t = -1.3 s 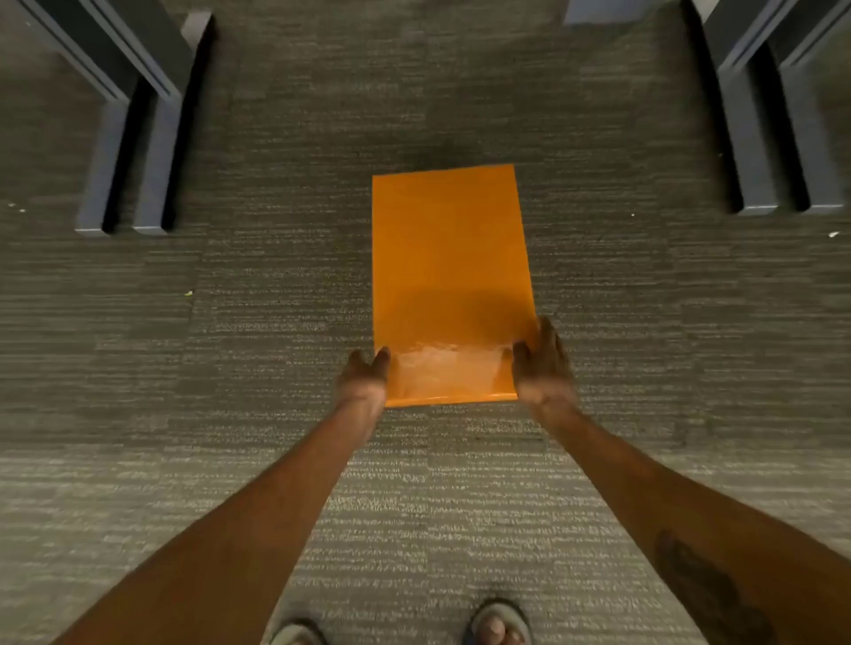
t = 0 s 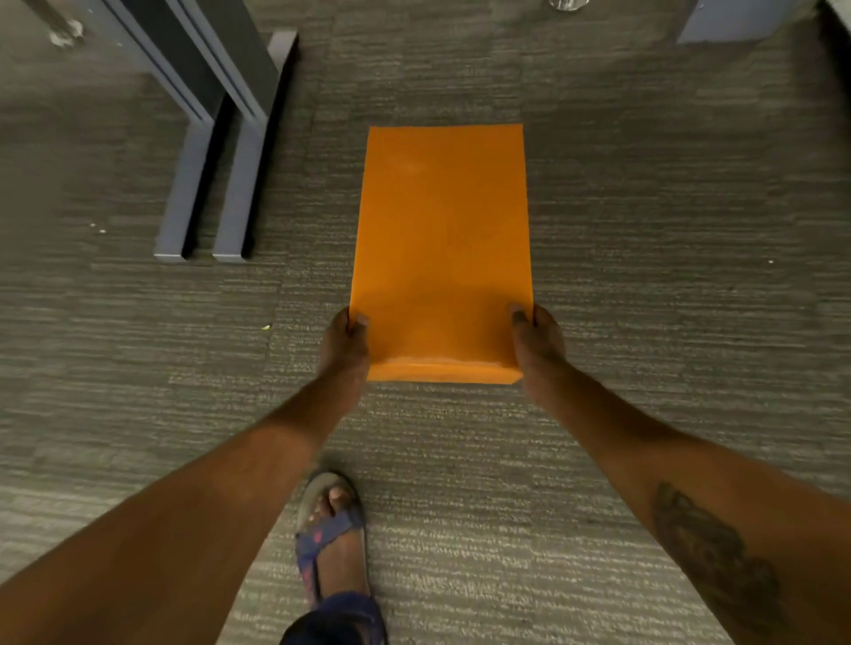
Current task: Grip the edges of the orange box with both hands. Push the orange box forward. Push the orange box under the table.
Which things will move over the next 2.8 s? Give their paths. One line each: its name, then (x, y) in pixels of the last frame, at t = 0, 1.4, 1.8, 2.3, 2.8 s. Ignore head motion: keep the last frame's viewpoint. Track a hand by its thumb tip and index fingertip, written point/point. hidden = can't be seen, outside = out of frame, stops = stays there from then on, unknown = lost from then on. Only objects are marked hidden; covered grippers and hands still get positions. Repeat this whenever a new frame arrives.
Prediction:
orange box: (443, 250) (398, 220) stops
left hand: (362, 314)/(371, 316) (348, 271)/(315, 253) (345, 289)/(303, 268) (342, 297)/(306, 280) (339, 289)/(324, 292)
right hand: (517, 301)/(517, 301) (451, 274)/(488, 247) (470, 283)/(518, 253) (476, 291)/(511, 260) (467, 281)/(482, 282)

